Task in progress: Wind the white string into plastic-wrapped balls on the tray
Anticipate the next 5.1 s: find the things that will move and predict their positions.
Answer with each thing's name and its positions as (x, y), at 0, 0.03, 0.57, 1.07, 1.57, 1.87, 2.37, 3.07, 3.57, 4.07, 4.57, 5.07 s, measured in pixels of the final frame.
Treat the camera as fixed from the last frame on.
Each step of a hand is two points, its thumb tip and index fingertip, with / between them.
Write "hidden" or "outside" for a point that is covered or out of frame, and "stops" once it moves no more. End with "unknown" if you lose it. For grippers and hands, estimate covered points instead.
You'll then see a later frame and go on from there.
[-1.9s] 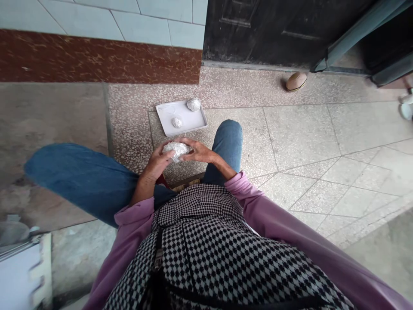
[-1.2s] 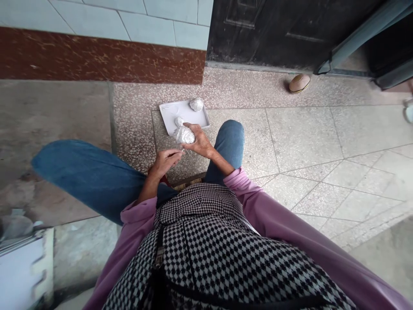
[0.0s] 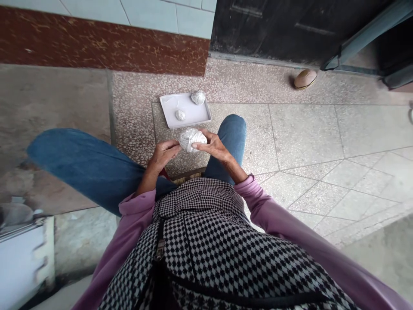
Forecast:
large white string ball: (192, 139) (193, 141) (200, 129) (188, 163) (208, 122) (192, 150) (188, 168) (196, 134) (205, 123) (201, 122) (198, 130) (196, 134)
left hand: (184, 147)/(178, 151) (184, 147)/(178, 151) (186, 150)/(185, 153) (185, 150)/(179, 152) (187, 148)/(185, 151) (188, 153)/(185, 155) (188, 153)/(181, 155) (188, 148)/(185, 149) (186, 150)/(187, 150) (186, 149)/(187, 149) (184, 140)/(182, 130) (187, 140)/(184, 146)
right hand: (184, 144)/(187, 133) (185, 145)/(188, 135) (193, 136)/(197, 123) (187, 172)/(181, 153) (196, 132)/(200, 113) (194, 158)/(186, 146) (188, 178)/(179, 157) (190, 136)/(193, 125) (205, 122)/(203, 120) (198, 119)/(196, 117) (199, 125)/(193, 128) (195, 127)/(192, 134)

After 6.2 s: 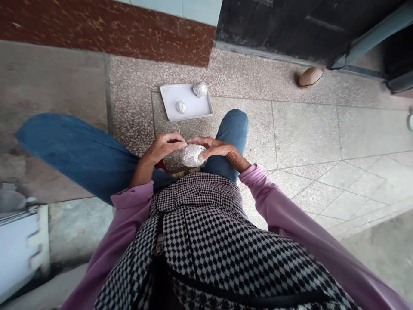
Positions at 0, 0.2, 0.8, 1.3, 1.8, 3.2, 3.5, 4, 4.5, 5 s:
large white string ball: (193, 155) (192, 152) (208, 125) (190, 152) (208, 124) (183, 152) (185, 146) (196, 136) (185, 159) (202, 127)
left hand: (186, 145)/(182, 146) (187, 141)/(182, 144) (189, 143)/(187, 146) (187, 140)/(182, 144) (194, 148)/(191, 150) (185, 139)/(179, 142) unknown
right hand: (187, 152)/(188, 147) (187, 149)/(182, 139) (201, 133)/(201, 116) (189, 159)/(184, 141) (197, 131)/(202, 114) (180, 162)/(176, 141) (178, 157)/(178, 135) (195, 146)/(192, 131) (184, 169)/(179, 143) (196, 132)/(198, 120)

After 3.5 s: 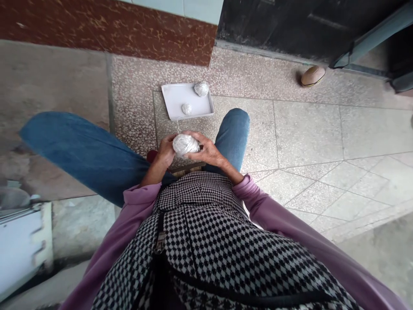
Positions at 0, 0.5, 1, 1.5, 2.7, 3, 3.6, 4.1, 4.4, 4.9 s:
large white string ball: (186, 145) (197, 136) (186, 158) (203, 126) (187, 155) (186, 155) (190, 137) (187, 143) stops
small white string ball: (187, 108) (181, 109) (182, 111) (178, 112) (174, 111) stops
right hand: (179, 156)/(179, 134) (196, 145)/(193, 130) (185, 168)/(180, 142) (197, 131)/(200, 119) (187, 162)/(180, 142) (187, 162)/(181, 146) (182, 147)/(187, 129) (192, 142)/(198, 141) (197, 130)/(203, 137) (194, 127)/(206, 136)

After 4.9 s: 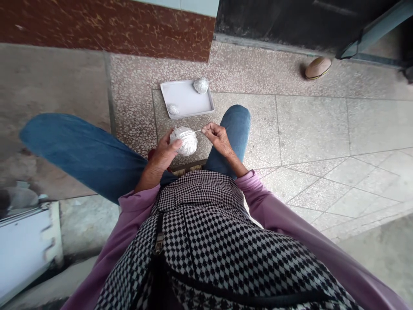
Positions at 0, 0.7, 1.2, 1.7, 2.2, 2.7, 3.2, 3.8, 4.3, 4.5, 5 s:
large white string ball: (184, 140) (177, 134) (181, 142) (172, 135) (176, 137) (179, 140) (176, 132) (187, 137) (195, 145) (204, 134) (198, 137)
left hand: (180, 140)/(181, 132) (177, 133)/(173, 127) (185, 142)/(180, 134) (174, 129)/(175, 130) (176, 135)/(173, 131) (177, 140)/(174, 131) (177, 136)/(169, 127) (191, 136)/(179, 134) (193, 136)/(193, 131) (198, 138)/(191, 148) (192, 145)/(190, 150)
right hand: (193, 125)/(205, 134) (178, 147)/(189, 154) (201, 110)/(199, 116) (166, 119)/(162, 117) (178, 135)/(183, 134) (185, 122)/(195, 135) (187, 139)/(190, 126) (186, 149)/(184, 125) (196, 163)/(191, 132) (204, 143)/(201, 125) (200, 147)/(191, 131)

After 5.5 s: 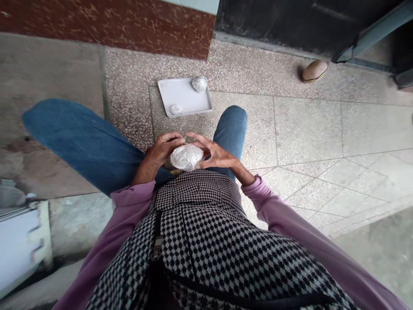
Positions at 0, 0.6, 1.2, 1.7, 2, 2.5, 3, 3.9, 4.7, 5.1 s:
large white string ball: (187, 157) (202, 124) (187, 157) (201, 122) (197, 151) (188, 130) (191, 140) (184, 149) (173, 143) (168, 138)
left hand: (188, 140)/(179, 143) (190, 144)/(187, 146) (188, 138)/(179, 141) (192, 143)/(189, 146) (190, 148)/(182, 148) (186, 135)/(179, 141) (186, 144)/(181, 148) (174, 133)/(169, 133) (179, 143)/(173, 133) (174, 135)/(170, 128)
right hand: (189, 171)/(180, 143) (194, 137)/(194, 116) (189, 168)/(181, 145) (192, 134)/(195, 114) (196, 160)/(189, 148) (190, 140)/(187, 118) (195, 150)/(185, 136) (187, 157)/(178, 138) (179, 141)/(182, 141) (179, 144)/(181, 135)

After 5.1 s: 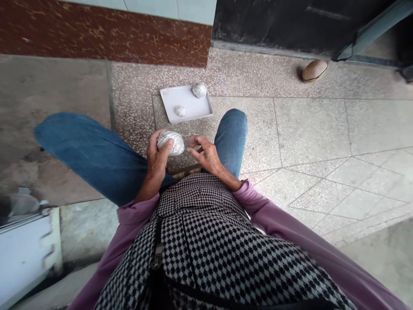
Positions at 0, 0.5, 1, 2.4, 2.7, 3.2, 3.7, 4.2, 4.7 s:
left hand: (176, 140)/(172, 133) (173, 139)/(168, 132) (178, 143)/(172, 139) (176, 143)/(173, 140) (175, 144)/(176, 142) (171, 140)/(169, 141) (180, 148)/(175, 141) (177, 144)/(172, 139) (179, 142)/(166, 136)
right hand: (181, 148)/(183, 140) (184, 141)/(183, 131) (183, 144)/(185, 140) (178, 134)/(194, 139) (186, 137)/(201, 144) (182, 147)/(195, 152) (184, 119)/(198, 131) (173, 141)/(186, 147) (175, 161)/(188, 164)

